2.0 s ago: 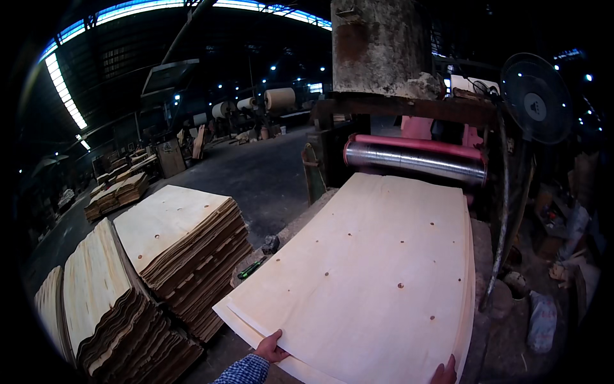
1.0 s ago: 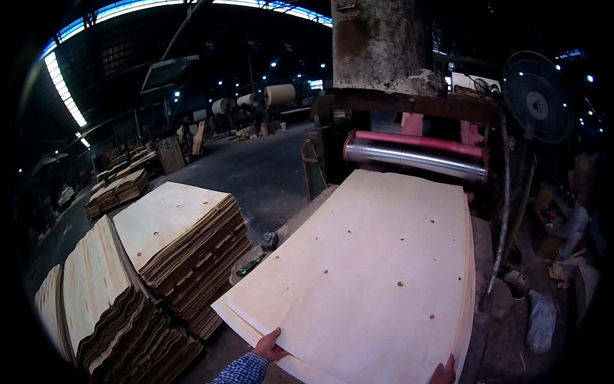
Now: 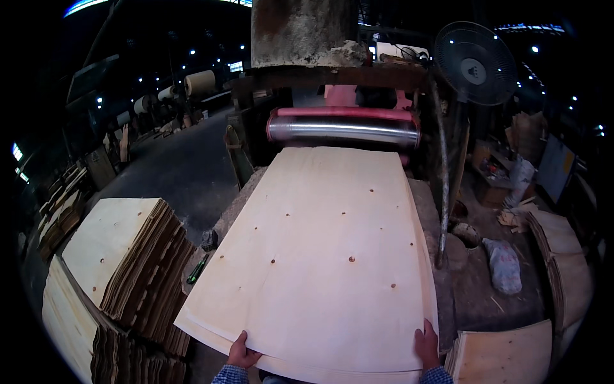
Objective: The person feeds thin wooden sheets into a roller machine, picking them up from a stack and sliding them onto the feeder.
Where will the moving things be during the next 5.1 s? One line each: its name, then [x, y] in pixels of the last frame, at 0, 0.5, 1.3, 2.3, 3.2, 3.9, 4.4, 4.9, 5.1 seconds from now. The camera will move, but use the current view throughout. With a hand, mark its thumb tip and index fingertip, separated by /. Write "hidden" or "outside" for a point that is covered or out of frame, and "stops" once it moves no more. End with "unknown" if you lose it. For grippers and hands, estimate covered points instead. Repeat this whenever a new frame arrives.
pale veneer sheet with small knots: [321, 235] [277, 238] [291, 206] [306, 168] hidden hidden hidden hidden hidden
pale veneer sheet with small knots: hidden [212, 334] [212, 334] [273, 257] [264, 237] [283, 211] [291, 158] stops
grey-stained veneer sheet with split edge: hidden hidden hidden hidden hidden [273, 307] [293, 267] [274, 245] [290, 245]
left hand: [243, 332]/[256, 330] [251, 329]/[264, 326] [220, 341]/[231, 343] [210, 332]/[220, 325] [223, 345]/[231, 336] [209, 349]/[216, 350] [210, 336]/[216, 334] [221, 313]/[231, 306] [228, 334]/[237, 326]
right hand: [419, 331]/[424, 320] [301, 358]/[312, 332] [331, 295]/[328, 271] [307, 378]/[319, 355] [333, 379]/[330, 353] [354, 246]/[353, 233] [332, 332]/[339, 317] [344, 358]/[347, 337] [335, 373]/[334, 352]

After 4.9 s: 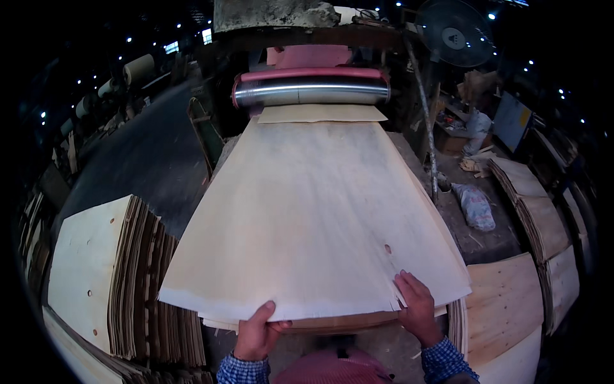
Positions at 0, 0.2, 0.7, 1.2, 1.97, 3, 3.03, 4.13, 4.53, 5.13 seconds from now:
grey-stained veneer sheet with split edge: [315, 206] [323, 204] [322, 179] [310, 170] [324, 117] hidden hidden hidden hidden hidden
pale veneer sheet with one knot: hidden hidden [336, 313] [336, 313] [330, 223] [323, 185] [323, 183] [344, 123] [344, 123] hidden
streaked tan veneer sheet: hidden hidden hidden hidden hidden [350, 298] [350, 298] [350, 298] [308, 235] [279, 260]
left hand: [269, 305]/[272, 292] [275, 326]/[276, 313] [258, 309]/[272, 297] [267, 355]/[274, 350] [263, 325]/[273, 318] [274, 274]/[288, 264] [276, 262]/[293, 252] [265, 343]/[273, 342] [262, 336]/[270, 335] [262, 293]/[273, 291]
right hand: [399, 304]/[397, 282] [391, 323]/[385, 303] [395, 280]/[384, 259] [373, 197]/[363, 185] [363, 310]/[365, 292] [424, 271]/[412, 251] [425, 257]/[413, 237] [358, 264]/[357, 252] [374, 322]/[376, 305] [394, 306]/[386, 285]

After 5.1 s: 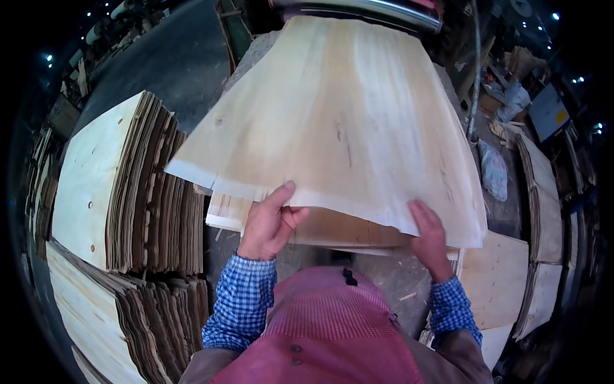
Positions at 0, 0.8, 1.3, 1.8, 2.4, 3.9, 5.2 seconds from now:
streaked tan veneer sheet: [341, 120] [401, 53] [372, 60] [379, 19] [379, 19] hidden hidden
streaked tan veneer sheet: [341, 230] [341, 230] [341, 230] [355, 139] [362, 107] [367, 27] hidden
tan veneer sheet with dark knots: hidden hidden hidden hidden hidden [339, 141] [365, 69]
left hand: [285, 185]/[297, 184] [286, 237]/[299, 238] [279, 257]/[285, 254] [286, 216]/[288, 208] [273, 222]/[272, 210] [259, 233]/[268, 232] [277, 244]/[286, 242]
right hand: [415, 232]/[413, 205] [418, 167]/[411, 145] [390, 118]/[390, 110] [392, 246]/[395, 223] [414, 246]/[410, 222] [381, 202]/[382, 187] [425, 163]/[418, 140]

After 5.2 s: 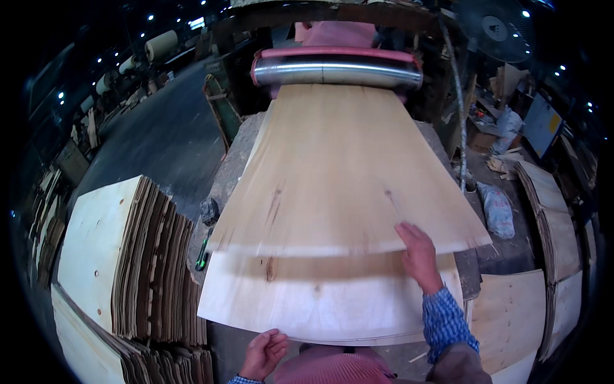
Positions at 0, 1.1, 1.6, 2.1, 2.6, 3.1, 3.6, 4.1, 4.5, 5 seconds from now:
tan veneer sheet with dark knots: [338, 163] [345, 98] [345, 98] hidden hidden hidden hidden hidden hidden hidden
whitish veneer sheet with tan streaks: [326, 298] [298, 260] [323, 251] [348, 177] [339, 150] [310, 170] [310, 170] hidden hidden hidden
veneer sheet with brown bands: hidden hidden hidden [335, 300] [335, 300] [335, 300] [319, 238] [335, 220] [339, 203] [344, 206]
left hand: [266, 335]/[275, 333] [252, 297]/[261, 294] [254, 341]/[259, 328] [255, 312]/[267, 308] [259, 333]/[263, 332] [255, 327]/[260, 326] [242, 304]/[251, 302] [254, 344]/[255, 326] [248, 317]/[252, 311] [249, 321]/[255, 331]
right hand: [409, 249]/[400, 227] [382, 334]/[389, 306] [411, 348]/[407, 327] [408, 259]/[403, 235] [387, 201]/[389, 191] [395, 311]/[397, 295] [366, 336]/[372, 311] [409, 349]/[404, 329] [372, 338]/[371, 314] [438, 243]/[445, 245]

